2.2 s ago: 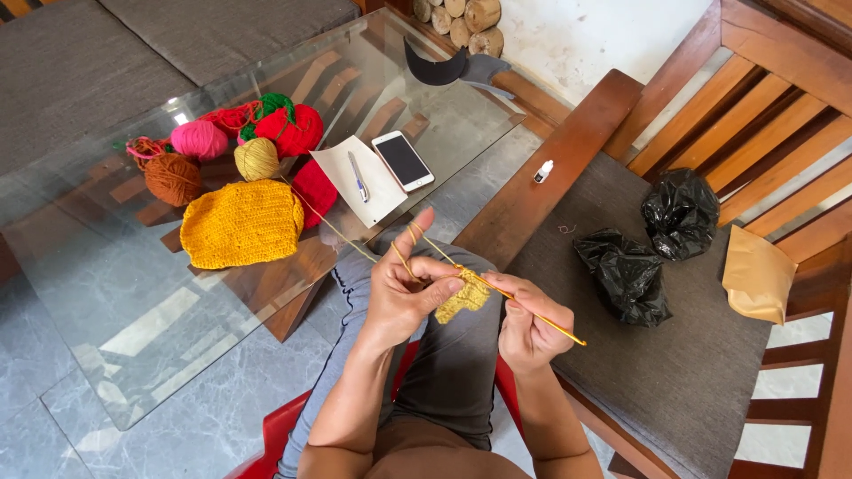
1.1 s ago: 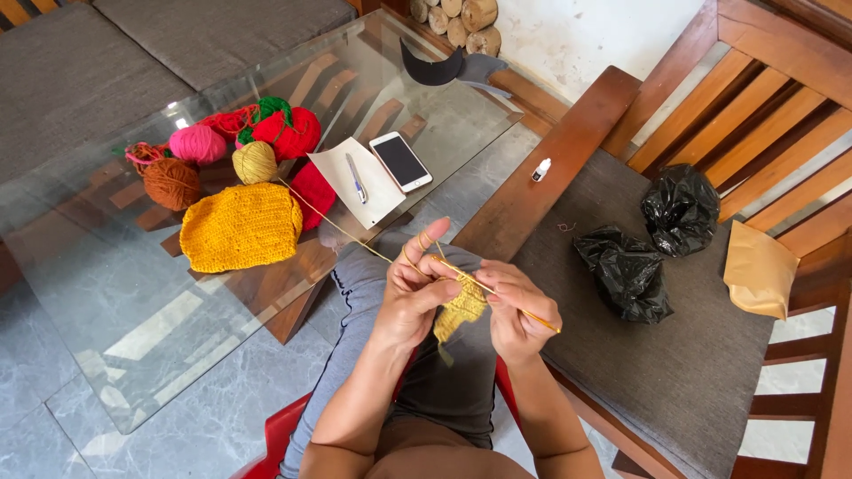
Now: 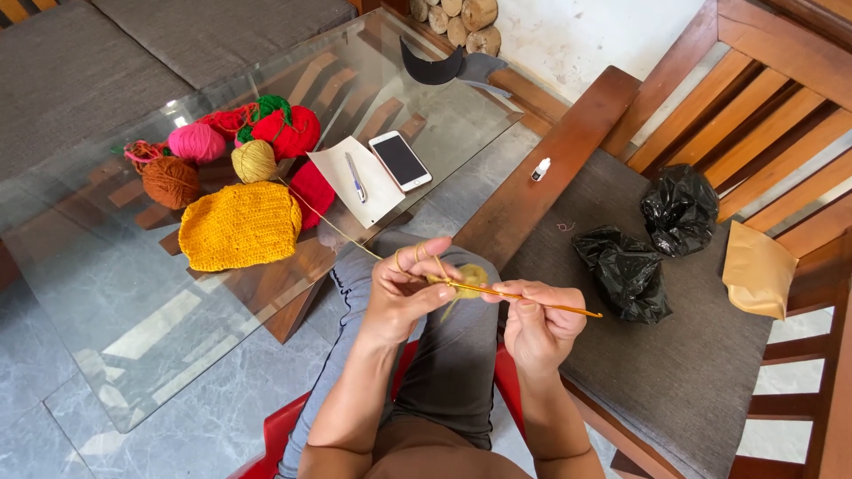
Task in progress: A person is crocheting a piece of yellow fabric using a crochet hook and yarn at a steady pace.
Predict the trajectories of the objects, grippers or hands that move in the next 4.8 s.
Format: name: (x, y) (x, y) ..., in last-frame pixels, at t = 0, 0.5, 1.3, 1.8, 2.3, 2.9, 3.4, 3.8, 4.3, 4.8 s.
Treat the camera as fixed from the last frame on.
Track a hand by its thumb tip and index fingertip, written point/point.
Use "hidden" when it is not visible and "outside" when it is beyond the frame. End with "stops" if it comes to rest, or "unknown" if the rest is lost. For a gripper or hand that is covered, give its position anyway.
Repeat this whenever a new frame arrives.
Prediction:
orange-gold crochet hook: (516, 298) (489, 302) (525, 292) (523, 302) (520, 268) (508, 289) (534, 277) (540, 285) (529, 303) (494, 287)
small yellow crochet piece: (467, 281) (473, 307) (460, 306) (439, 321) (494, 305) (486, 293) (473, 296) stops
left hand: (456, 294)/(447, 239) (476, 291)/(449, 235) (454, 288)/(433, 228) (440, 294)/(448, 237) (487, 293)/(454, 222) (491, 295)/(467, 234) (473, 290)/(467, 251) (470, 292)/(466, 254) (473, 286)/(469, 257) (472, 278)/(453, 228)
right hand: (524, 300)/(525, 294) (474, 299)/(481, 304) (524, 294)/(527, 290) (525, 306)/(526, 301) (529, 264)/(523, 263) (501, 288)/(509, 296) (559, 280)/(542, 280) (559, 289)/(544, 287) (529, 300)/(524, 296) (491, 289)/(497, 289)

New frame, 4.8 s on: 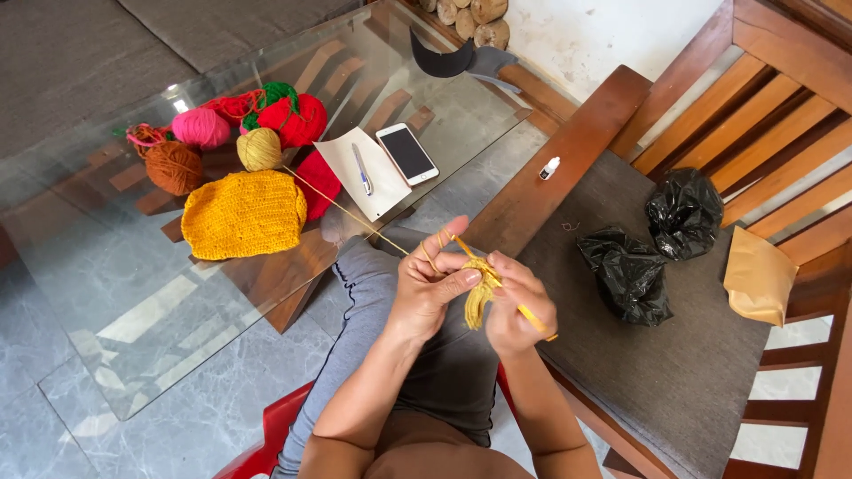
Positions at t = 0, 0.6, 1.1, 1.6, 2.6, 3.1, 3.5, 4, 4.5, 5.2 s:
orange-gold crochet hook: (502, 286) (537, 277) (460, 272) (399, 249) hidden hidden hidden (276, 170) (293, 154) (312, 197)
small yellow crochet piece: (479, 290) (468, 300) (443, 298) (383, 264) hidden hidden hidden (259, 186) (282, 175) (296, 209)
left hand: (479, 276)/(461, 224) (473, 277)/(468, 248) (441, 269)/(443, 261) (377, 241)/(381, 238) (355, 250)/(377, 269) unknown
right hand: (499, 288)/(505, 288) (551, 277)/(543, 277) (458, 287)/(456, 266) (449, 174)/(438, 153) (433, 185)/(425, 166) (425, 189)/(419, 185) (417, 245)/(389, 256) (415, 301)/(418, 279) (445, 254)/(439, 260) (348, 237)/(358, 196)

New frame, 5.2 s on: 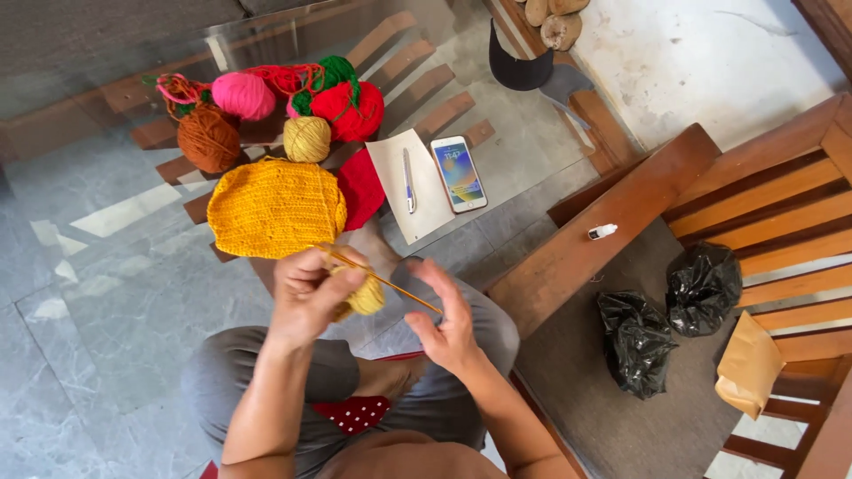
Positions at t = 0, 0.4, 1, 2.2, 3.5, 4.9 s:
orange-gold crochet hook: (381, 279) (360, 272) (408, 329) outside (463, 471) outside
small yellow crochet piece: (361, 291) (340, 281) (374, 365) outside outside outside
left hand: (358, 271)/(359, 268) (341, 269)/(342, 264) (349, 347)/(350, 323) outside (383, 409)/(409, 371) outside
right hand: (402, 314)/(422, 267) (353, 277)/(348, 256) (398, 328)/(385, 326) outside outside/(437, 468) outside

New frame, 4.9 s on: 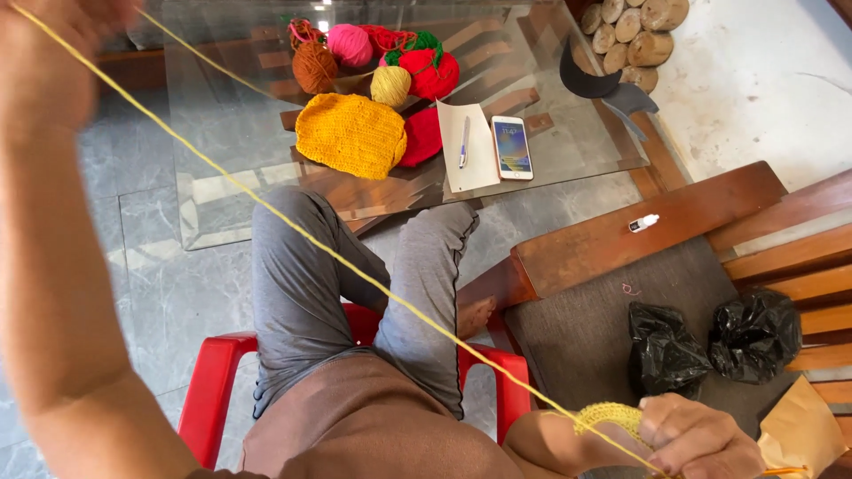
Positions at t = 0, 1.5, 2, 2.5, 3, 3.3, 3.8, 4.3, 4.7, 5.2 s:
orange-gold crochet hook: (745, 472) (535, 317) (509, 300) (490, 290) (505, 280) (497, 292) (529, 316) (521, 339) (535, 324) (535, 309)
small yellow crochet piece: (612, 418) (501, 346) (479, 329) (464, 282) (467, 302) (479, 296) (460, 303) (454, 302) (455, 305) (472, 303)
left hand: outside/(139, 24) (422, 354)/(402, 349) (420, 305)/(446, 280) (471, 281)/(447, 216) (473, 286)/(448, 212) (481, 297)/(455, 210) (465, 294)/(432, 203) (454, 283)/(446, 216) (455, 287)/(451, 221) (476, 298)/(455, 227)
right hand: (693, 478)/(685, 473) (533, 318)/(513, 323) (509, 301)/(492, 300) (476, 282)/(479, 268) (504, 280)/(493, 273) (496, 302)/(496, 295) (527, 322)/(518, 306) (515, 336)/(516, 321) (530, 322)/(529, 308) (538, 310)/(526, 300)

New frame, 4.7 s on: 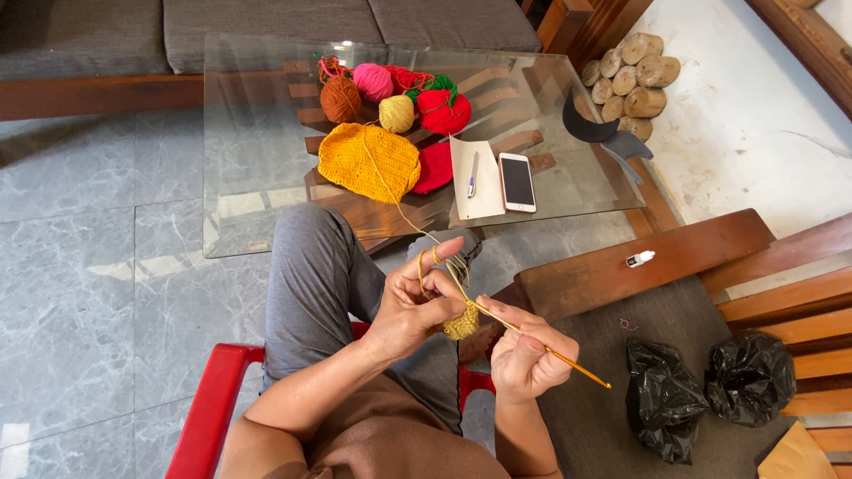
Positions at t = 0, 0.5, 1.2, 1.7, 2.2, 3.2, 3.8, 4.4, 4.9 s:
orange-gold crochet hook: (537, 342) (536, 329) (488, 313) (509, 342) (510, 359) (525, 354) (524, 357) (513, 324) (532, 315)
small yellow crochet piece: (461, 322) (477, 320) (468, 314) (461, 317) (454, 319) (452, 323) (448, 323) (461, 309) (487, 319)
left hand: (461, 304)/(461, 243) (481, 316)/(464, 248) (474, 305)/(453, 232) (461, 296)/(448, 234) (458, 297)/(457, 241) (457, 304)/(462, 253) (459, 315)/(473, 259) (487, 320)/(455, 235) (488, 320)/(442, 235)
right hand: (532, 340)/(531, 327) (539, 330)/(528, 320) (478, 322)/(481, 320) (504, 337)/(504, 333) (505, 358)/(506, 348) (522, 354)/(526, 347) (520, 360)/(522, 350) (508, 317)/(504, 316) (531, 310)/(520, 308)

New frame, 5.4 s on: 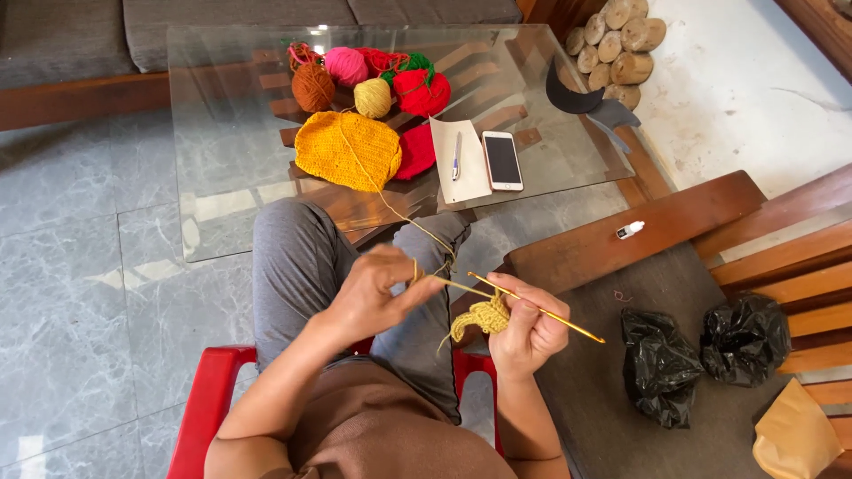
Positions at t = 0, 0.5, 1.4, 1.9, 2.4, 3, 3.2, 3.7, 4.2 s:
orange-gold crochet hook: (535, 307) (524, 315) (527, 313) (536, 307) (489, 315) (527, 287) (535, 294) (532, 309) (538, 308)
small yellow crochet piece: (483, 317) (482, 302) (489, 307) (484, 300) (468, 286) (464, 294) (461, 294) (454, 297) (466, 298)
left hand: (441, 291)/(425, 296) (432, 281)/(420, 225) (485, 308)/(433, 213) (483, 303)/(436, 210) (468, 288)/(405, 209) (462, 289)/(428, 210) (457, 289)/(426, 209) (460, 292)/(442, 221) (469, 300)/(454, 228)
right hand: (528, 298)/(517, 294) (504, 296)/(504, 290) (533, 319)/(530, 313) (544, 311)/(542, 305) (479, 300)/(489, 304) (539, 294)/(525, 286) (542, 299)/(529, 294) (528, 309)/(517, 307) (537, 307)/(522, 302)

